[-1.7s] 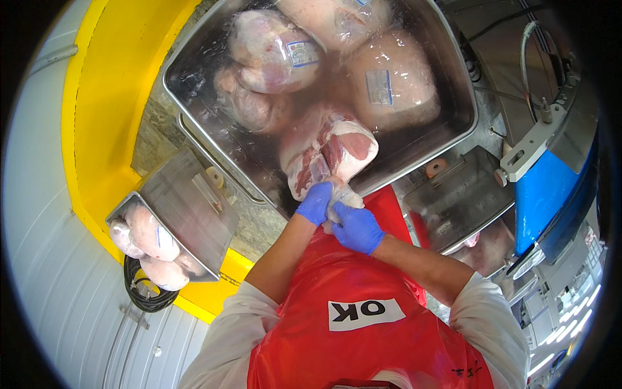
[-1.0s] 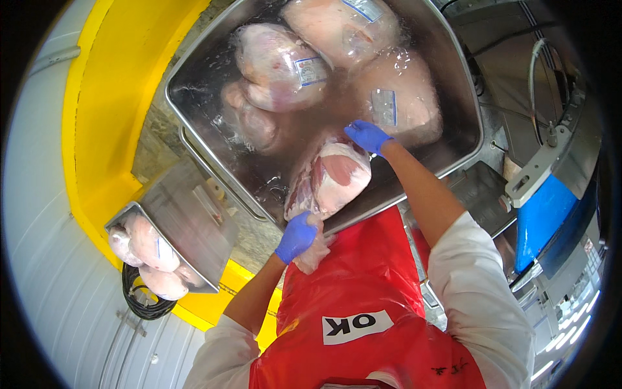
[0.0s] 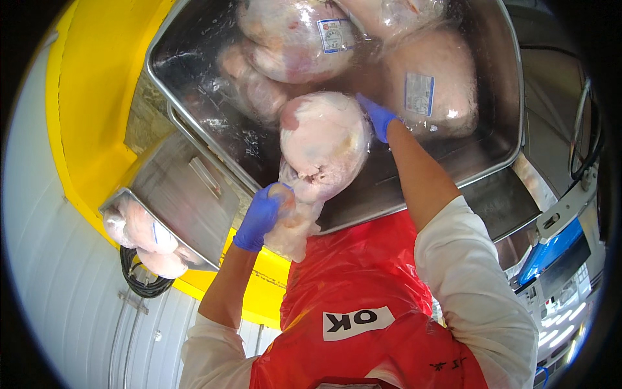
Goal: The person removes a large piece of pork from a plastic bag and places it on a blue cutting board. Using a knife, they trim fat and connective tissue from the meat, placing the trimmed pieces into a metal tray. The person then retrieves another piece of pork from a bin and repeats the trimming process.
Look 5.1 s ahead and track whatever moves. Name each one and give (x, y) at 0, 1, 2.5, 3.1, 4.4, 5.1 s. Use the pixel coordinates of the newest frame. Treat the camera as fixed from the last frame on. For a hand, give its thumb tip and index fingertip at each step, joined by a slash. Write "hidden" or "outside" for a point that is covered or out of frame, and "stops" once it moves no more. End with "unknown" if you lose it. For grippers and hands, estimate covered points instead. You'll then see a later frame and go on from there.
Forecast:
large piece of raw pork: (324, 144) (290, 162) (517, 355) (566, 306) (584, 287) (580, 308)
crumpled clear plastic bag: (292, 226) (294, 266) outside (507, 328) (534, 244) (547, 304)
left hand: (285, 196)/(289, 201) (292, 250)/(296, 245) outside (512, 324)/(518, 313) (528, 266)/(544, 260) (564, 307)/(570, 299)
right hand: (356, 94)/(346, 106) (306, 108)/(297, 106) (515, 255)/(525, 242) (530, 284)/(546, 270) (550, 274)/(571, 280) (568, 280)/(571, 274)

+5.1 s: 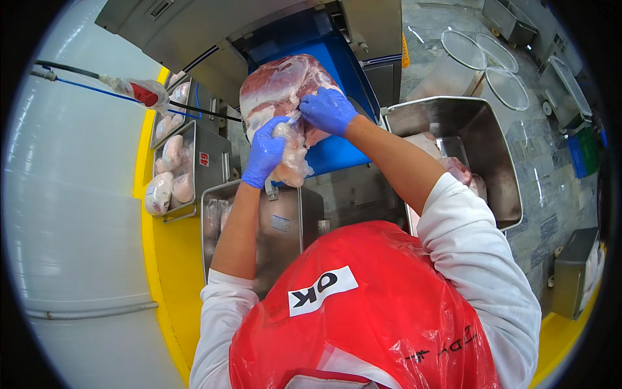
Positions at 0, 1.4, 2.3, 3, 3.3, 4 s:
large piece of raw pork: (288, 95) (279, 102) (296, 93) (290, 83) (295, 85) (299, 83)
crumpled clear plastic bag: (291, 156) (319, 154) (350, 143) (353, 111) (345, 106) (342, 112)
left hand: (281, 136)/(289, 122) (318, 146)/(315, 137) (341, 140)/(339, 117) (306, 117)/(293, 91) (302, 114)/(284, 95) (298, 105)/(283, 101)
right hand: (307, 118)/(309, 111) (308, 97)/(302, 100) (350, 147)/(347, 128) (356, 103)/(353, 96) (337, 111)/(363, 92) (339, 111)/(349, 83)

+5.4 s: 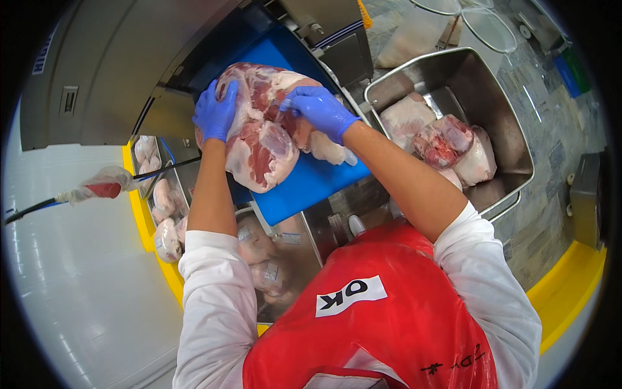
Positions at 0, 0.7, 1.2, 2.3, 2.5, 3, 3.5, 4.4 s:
large piece of raw pork: (264, 122) (265, 115) (268, 109) (271, 113) (273, 115) (272, 116) (263, 119) (261, 121)
black-handled knife: hidden (358, 129) (402, 152) (369, 175) (348, 168) (306, 146) (308, 140) (335, 143)
left hand: (235, 84)/(213, 80) (231, 82)/(213, 81) (235, 78)/(216, 77) (231, 78)/(215, 82) (230, 79)/(215, 83) (228, 87)/(214, 93) (220, 97)/(204, 106) (225, 96)/(208, 92)
right hand: (293, 107)/(288, 109) (373, 156)/(373, 152) (424, 178)/(429, 169) (417, 204)/(408, 183) (396, 189)/(381, 166) (353, 159)/(347, 143) (338, 154)/(340, 141) (359, 182)/(349, 153)

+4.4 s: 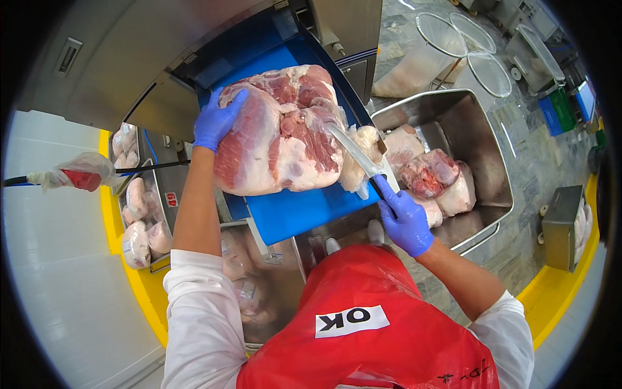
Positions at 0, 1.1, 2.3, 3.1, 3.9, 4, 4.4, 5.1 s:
black-handled knife: (365, 163) (397, 154) (371, 154) (376, 163) (370, 118) (366, 121) (367, 159) (347, 176)
left hand: (244, 94)/(220, 87) (250, 95)/(228, 88) (249, 96)/(226, 89) (237, 105)/(219, 102) (249, 97)/(232, 85) (250, 98)/(231, 83) (247, 97)/(225, 86) (239, 100)/(222, 93)
right hand: (380, 205)/(376, 176) (435, 194)/(422, 165) (396, 191)/(389, 165) (397, 205)/(396, 178) (418, 127)/(399, 115) (409, 135)/(393, 121) (388, 194)/(383, 166) (337, 210)/(353, 188)

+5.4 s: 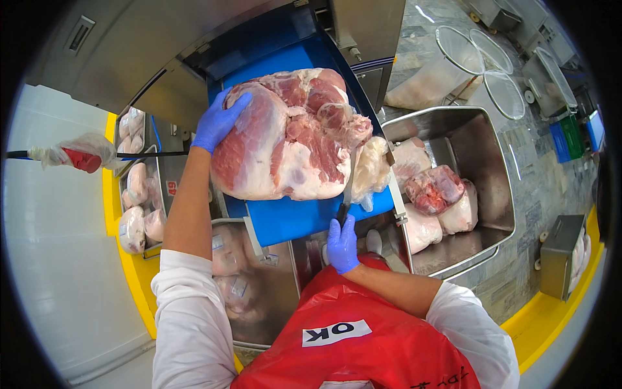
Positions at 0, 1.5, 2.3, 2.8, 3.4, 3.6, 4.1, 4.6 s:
large piece of raw pork: (286, 134) (278, 124) (284, 122) (278, 123) (266, 127) (264, 129) (259, 131) (260, 125)
black-handled knife: (349, 190) (426, 207) (401, 172) (373, 136) (359, 126) (359, 126) hidden hidden
left hand: (247, 97)/(230, 88) (347, 155)/(327, 117) (332, 163)/(318, 134) (303, 174)/(291, 160) (279, 187)/(273, 177) (277, 189)/(272, 182) (282, 194)/(269, 192) (295, 176)/(281, 174)
right hand: (329, 222)/(338, 214) (418, 246)/(418, 246) (404, 213)/(410, 188) (371, 153)/(371, 134) (298, 175)/(281, 151) (304, 172)/(283, 148) (317, 164)/(289, 145) (319, 160)/(317, 132)

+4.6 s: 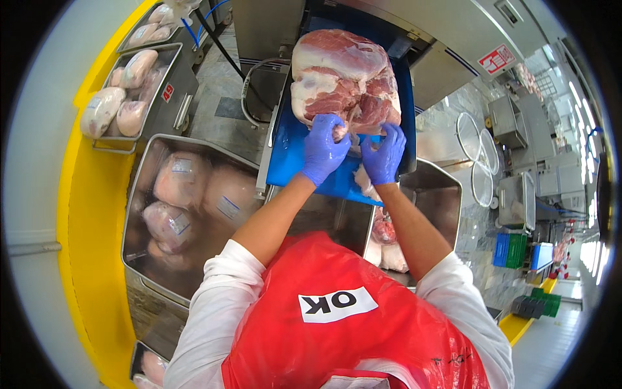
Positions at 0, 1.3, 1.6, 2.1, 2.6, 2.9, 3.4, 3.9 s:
left hand: (346, 135)/(340, 125) (368, 142)/(361, 131) (368, 144)/(360, 131) (361, 143)/(355, 132) (365, 144)/(359, 137) (364, 149)/(359, 141) (362, 149)/(354, 139) (355, 148)/(349, 136)
right hand: (361, 137)/(376, 117) (367, 113)/(374, 113) (370, 118)/(373, 122) (372, 116)/(374, 118) (352, 107)/(358, 101) (350, 116)/(352, 115) (352, 123)/(354, 123) (359, 128)/(361, 129)

